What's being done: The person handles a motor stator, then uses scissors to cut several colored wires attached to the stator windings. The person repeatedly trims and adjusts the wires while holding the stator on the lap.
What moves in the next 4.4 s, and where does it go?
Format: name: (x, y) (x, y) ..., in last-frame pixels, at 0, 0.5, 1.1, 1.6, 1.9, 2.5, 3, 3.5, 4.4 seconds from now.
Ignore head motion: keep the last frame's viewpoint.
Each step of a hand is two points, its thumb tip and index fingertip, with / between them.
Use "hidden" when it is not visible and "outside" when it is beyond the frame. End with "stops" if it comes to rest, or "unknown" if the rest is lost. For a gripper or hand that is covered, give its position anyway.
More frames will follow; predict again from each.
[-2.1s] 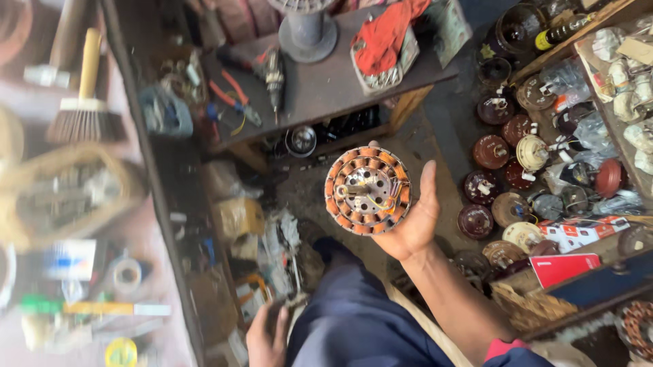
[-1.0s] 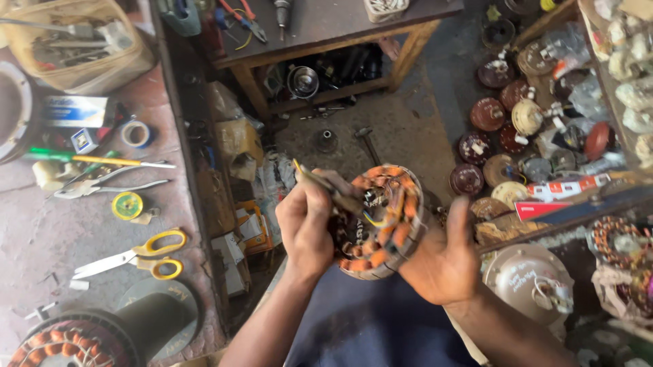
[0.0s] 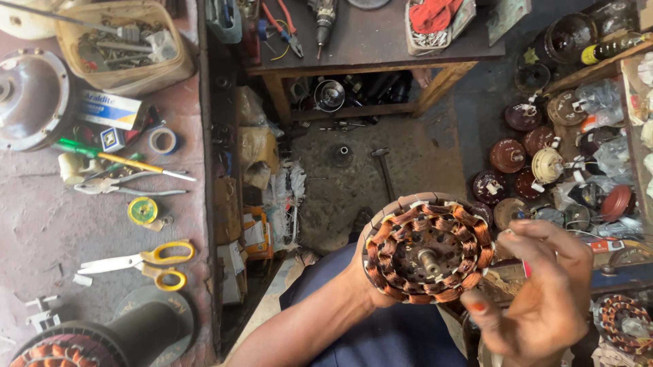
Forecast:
dark worn motor stator: (428, 251) (446, 242) (430, 210) (463, 226) (484, 241) (572, 359) (575, 357) (569, 354) hidden
left hand: (410, 199)/(443, 205) (394, 184)/(433, 196) (415, 206)/(416, 195) (469, 257)/(481, 239) (488, 275)/(510, 258) (309, 218)/(304, 209) (326, 216)/(319, 210) (314, 231)/(309, 226) (284, 335)/(284, 337)
right hand: (469, 288)/(510, 235) (422, 285)/(441, 226) (456, 268)/(472, 231) (441, 242)/(482, 219) (458, 257)/(506, 236) (586, 354)/outside (591, 348)/outside (566, 340)/outside (294, 234)/(291, 226)

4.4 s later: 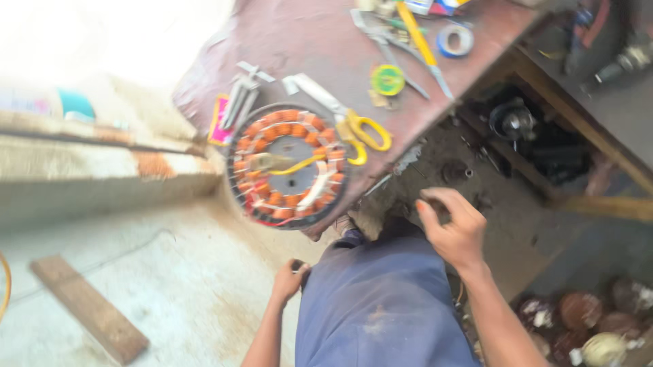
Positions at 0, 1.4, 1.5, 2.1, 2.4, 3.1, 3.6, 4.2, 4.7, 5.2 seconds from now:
bright copper stator with colored lead wires: (289, 166) (311, 170) (311, 169) (295, 165) (302, 163) (302, 160) stops
yellow-handled scissors: (342, 115) (384, 118) (387, 114) (396, 124) (453, 101) (389, 123) (387, 138) (388, 142) (395, 140) (389, 142)
left hand: (312, 255)/(306, 256) (357, 222)/(330, 224) (364, 220)/(340, 218) (355, 235)/(359, 246) (364, 226)/(327, 225) (341, 203)/(321, 199) (348, 206)/(324, 217) (347, 204)/(302, 212) (344, 199)/(300, 206) (342, 200)/(302, 207)
right hand: (427, 205)/(433, 198) (407, 138)/(388, 135) (417, 143)/(393, 136) (421, 154)/(401, 139) (463, 142)/(443, 93) (426, 118)/(406, 69) (426, 137)/(404, 91) (424, 148)/(412, 94) (434, 134)/(429, 98) (425, 143)/(417, 97)

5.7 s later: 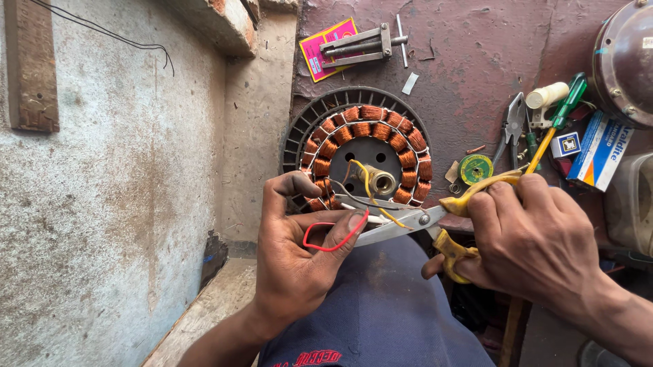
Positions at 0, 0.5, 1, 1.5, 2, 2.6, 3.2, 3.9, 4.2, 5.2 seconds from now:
yellow-handled scissors: (430, 218) (425, 218) (426, 219) (423, 217) (424, 221) (422, 216) (422, 216) (423, 218) (420, 218) (413, 215)
left hand: (356, 221)/(318, 191) (356, 221)/(320, 197) (361, 224)/(337, 182) (359, 222)/(312, 144) (353, 222)/(298, 134) (358, 229)/(307, 137) (364, 229)/(322, 126) (363, 226)/(312, 118) (357, 228)/(308, 120) (347, 233)/(321, 112)
right hand: (439, 250)/(489, 208) (429, 258)/(490, 222) (436, 249)/(481, 221) (438, 246)/(481, 212) (439, 253)/(476, 219) (438, 246)/(483, 201) (432, 244)/(486, 207) (432, 245)/(481, 211) (435, 240)/(472, 207) (423, 229)/(474, 210)

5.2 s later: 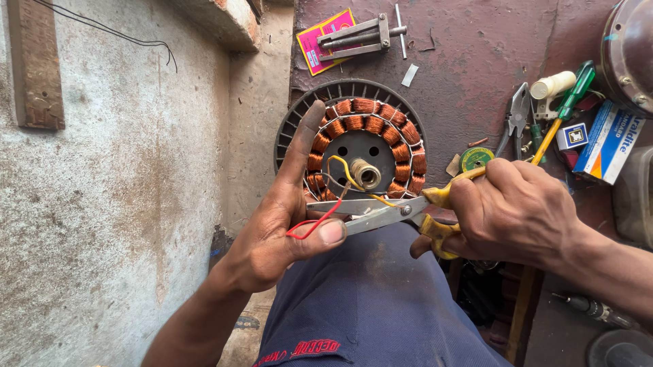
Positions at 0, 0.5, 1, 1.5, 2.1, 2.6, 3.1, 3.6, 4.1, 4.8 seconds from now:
yellow-handled scissors: (412, 209) (421, 208) (434, 214) (471, 197) (435, 185) (431, 179) stops
left hand: (342, 227)/(316, 106) (336, 230)/(307, 107) (344, 229)/(315, 108) (379, 241)/(316, 144) (365, 233)/(271, 154) (369, 228)/(294, 160) (367, 215)/(285, 147) (374, 225)/(290, 134) (378, 217)/(304, 120) (389, 216)/(329, 125)
right hand: (423, 224)/(475, 204) (431, 229)/(480, 204) (445, 247)/(490, 206) (450, 238)/(486, 222) (420, 194)/(434, 170) (370, 239)/(377, 203) (373, 229)/(372, 201) (372, 229)/(374, 204) (399, 244)/(404, 234) (398, 224)/(422, 209)

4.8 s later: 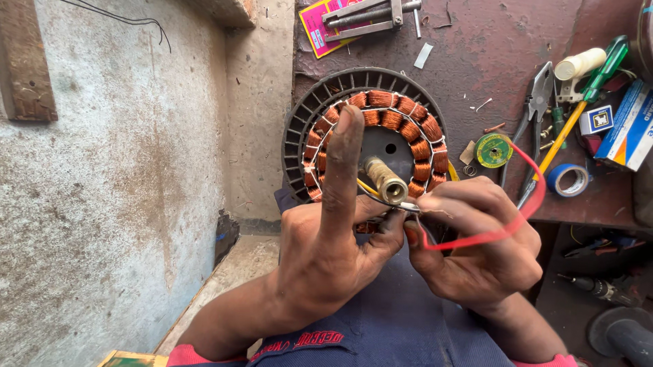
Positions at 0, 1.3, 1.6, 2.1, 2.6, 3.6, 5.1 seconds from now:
yellow-handled scissors: (452, 171) (452, 171) (452, 171) (452, 171) hidden hidden (452, 193)
left hand: (404, 213)/(342, 122) (229, 217)/(119, 208) (233, 178)/(206, 164) (353, 238)/(371, 206) (345, 189)/(352, 155) (313, 233)/(311, 220) (373, 265)/(367, 251)
right hand: (411, 219)/(438, 205) (423, 241)/(449, 229) (429, 232)/(453, 221) (399, 224)/(424, 205) (377, 211)/(384, 199) (388, 199)/(390, 190) (440, 200)/(458, 191)

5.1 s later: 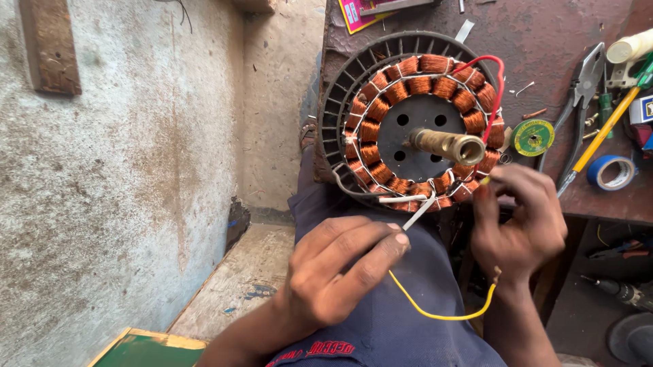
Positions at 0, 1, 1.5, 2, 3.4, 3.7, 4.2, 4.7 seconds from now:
bright copper stator with colored lead wires: (423, 133) (414, 135) (411, 131) (412, 126) (401, 126) stops
yellow-handled scissors: (486, 180) (480, 194) (485, 242) (474, 207) (439, 199) (434, 198) (434, 194) (435, 193)
left hand: (404, 249)/(401, 233) (374, 182)/(360, 144) (382, 192)/(386, 154) (396, 184)/(373, 88) (383, 176)/(370, 51) (379, 176)/(370, 51) (382, 174)/(374, 39) (376, 175)/(372, 39)
right hand: (471, 188)/(491, 179) (484, 208)/(475, 185) (504, 275)/(537, 246) (482, 258)/(547, 227) (457, 233)/(538, 236) (449, 232)/(530, 238) (449, 230)/(531, 233) (446, 232)/(526, 221)

